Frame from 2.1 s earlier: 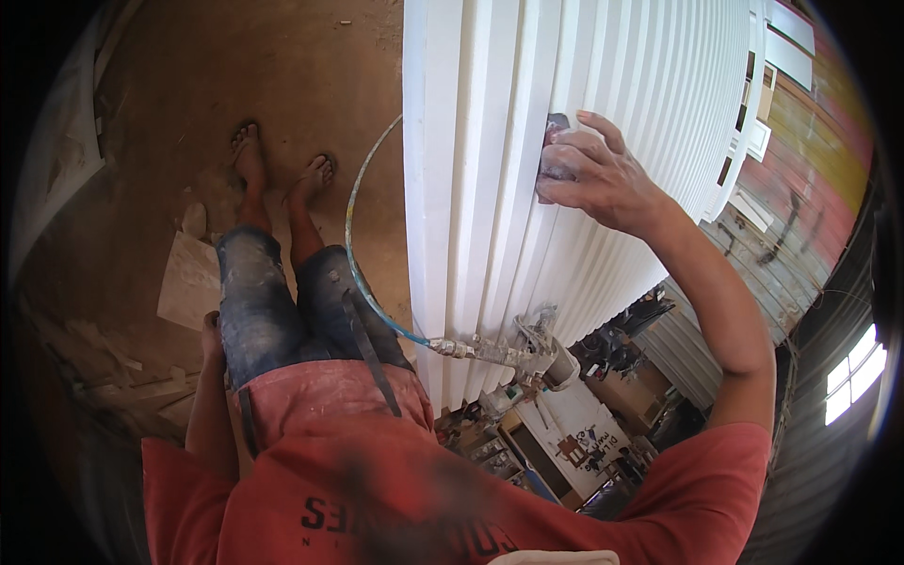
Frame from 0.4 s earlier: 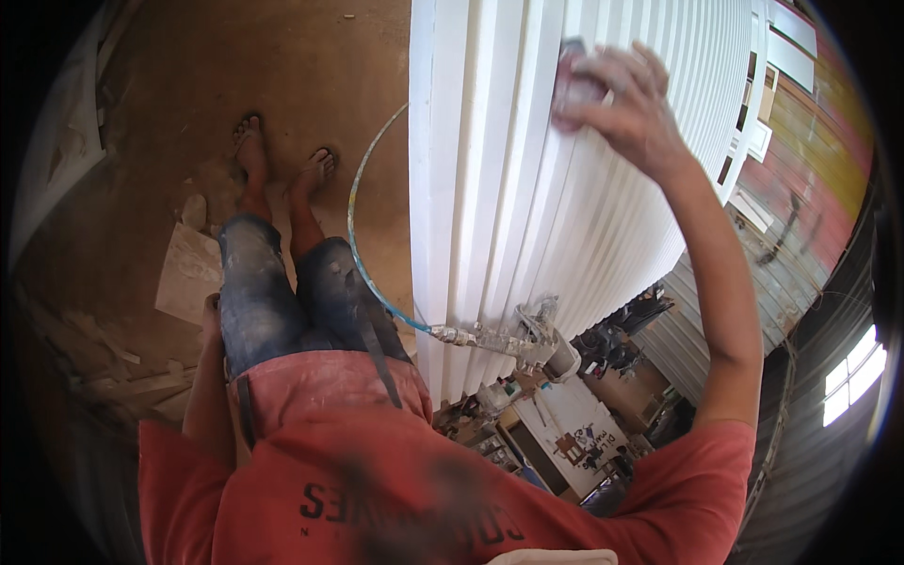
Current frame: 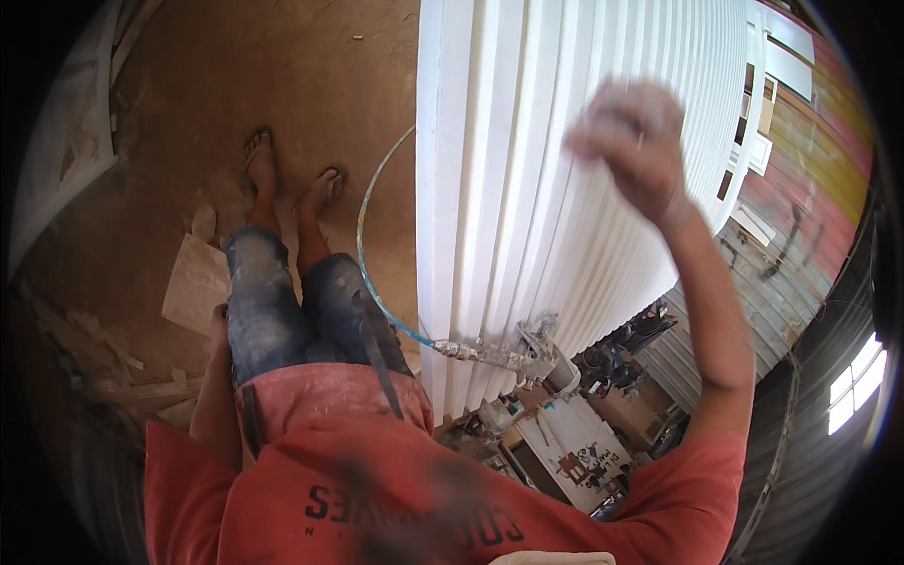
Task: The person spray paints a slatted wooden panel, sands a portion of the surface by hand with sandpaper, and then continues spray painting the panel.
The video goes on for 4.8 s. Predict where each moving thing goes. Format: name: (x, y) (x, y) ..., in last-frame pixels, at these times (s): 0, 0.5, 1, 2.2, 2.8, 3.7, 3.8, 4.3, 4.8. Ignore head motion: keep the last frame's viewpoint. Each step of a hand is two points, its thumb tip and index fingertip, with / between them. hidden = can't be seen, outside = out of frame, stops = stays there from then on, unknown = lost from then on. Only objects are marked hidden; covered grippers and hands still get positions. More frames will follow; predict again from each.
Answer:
folded sandpaper piece: (593, 130) (546, 7) (537, 63) (536, 98) (525, 185) (499, 70) (487, 159) (491, 139) (504, 5)
right hand: (580, 152)/(577, 156) (557, 27)/(547, 18) (538, 106)/(534, 108) (538, 142)/(534, 152) (522, 216)/(515, 224) (498, 120)/(494, 125) (490, 184)/(484, 190) (496, 174)/(498, 180) (509, 50)/(501, 46)

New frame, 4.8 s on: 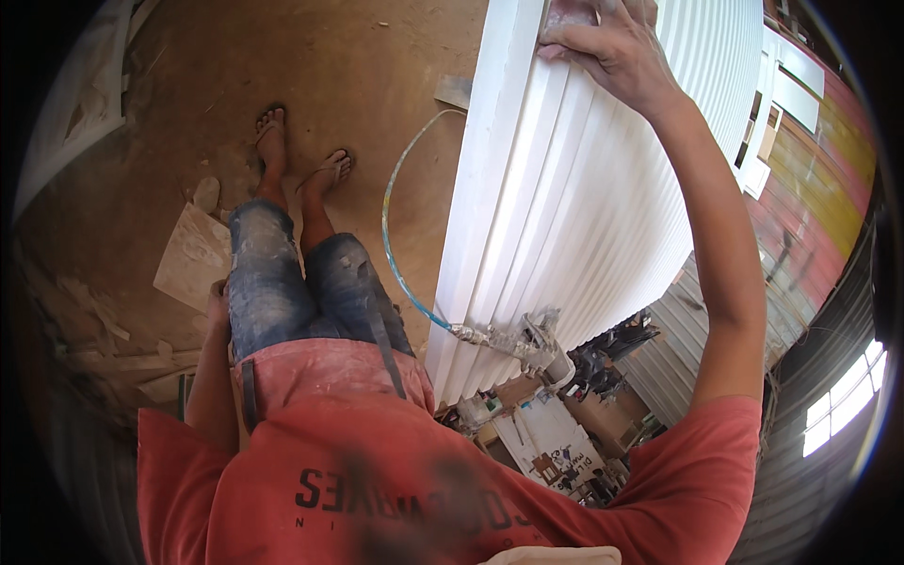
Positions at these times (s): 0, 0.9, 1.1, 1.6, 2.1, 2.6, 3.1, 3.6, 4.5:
folded sandpaper piece: (561, 25) outside (559, 62) outside outside outside (591, 46) outside (597, 51)
right hand: (558, 66)/(553, 62) (570, 22)/(566, 21) (564, 82)/(561, 83) outside outside outside (601, 49)/(591, 54) (615, 16)/(598, 11) (599, 60)/(588, 58)

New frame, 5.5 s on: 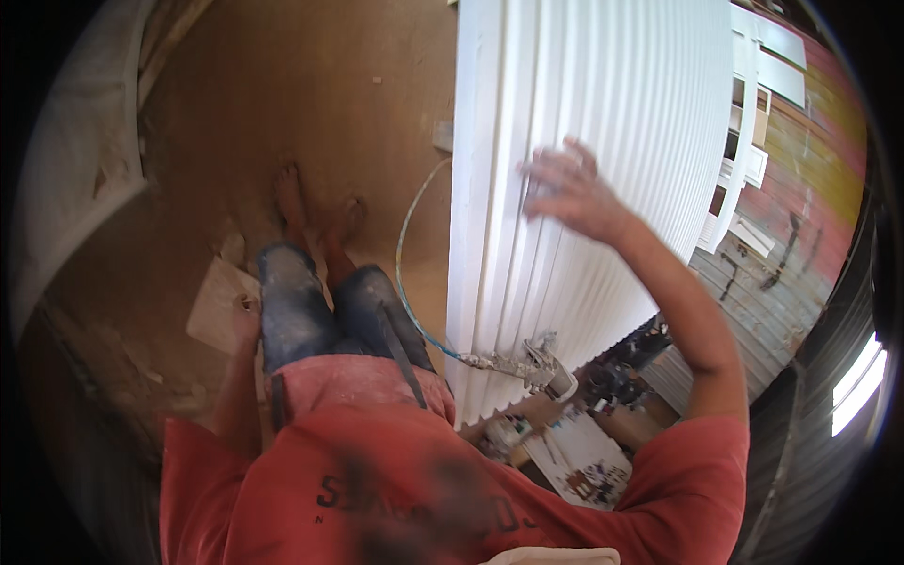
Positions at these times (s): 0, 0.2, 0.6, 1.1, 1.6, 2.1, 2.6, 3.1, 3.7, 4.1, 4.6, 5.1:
folded sandpaper piece: (535, 186) (553, 262) (454, 374) (404, 254) (216, 235) (213, 238) (131, 189) hidden hidden hidden hidden hidden
metal paint spray gun with hose: (540, 371) (540, 371) (540, 371) (536, 355) (540, 353) (525, 322) (522, 248) (558, 251) (640, 242) (527, 353) (717, 5) outside
left hand: (255, 295)/(246, 292) (307, 238)/(308, 227) (490, 376)/(482, 352) (396, 271)/(396, 252) (220, 239)/(220, 231) (219, 243)/(217, 236) (126, 207)/(128, 186) unknown
right hand: (544, 198)/(540, 203) (532, 270)/(541, 270) (415, 384)/(445, 362) (505, 362)/(509, 359) (527, 345)/(521, 331) (485, 332)/(478, 324) (477, 243)/(477, 227) (574, 233)/(537, 211) (642, 240)/(610, 212) (531, 336)/(507, 318) outside unknown

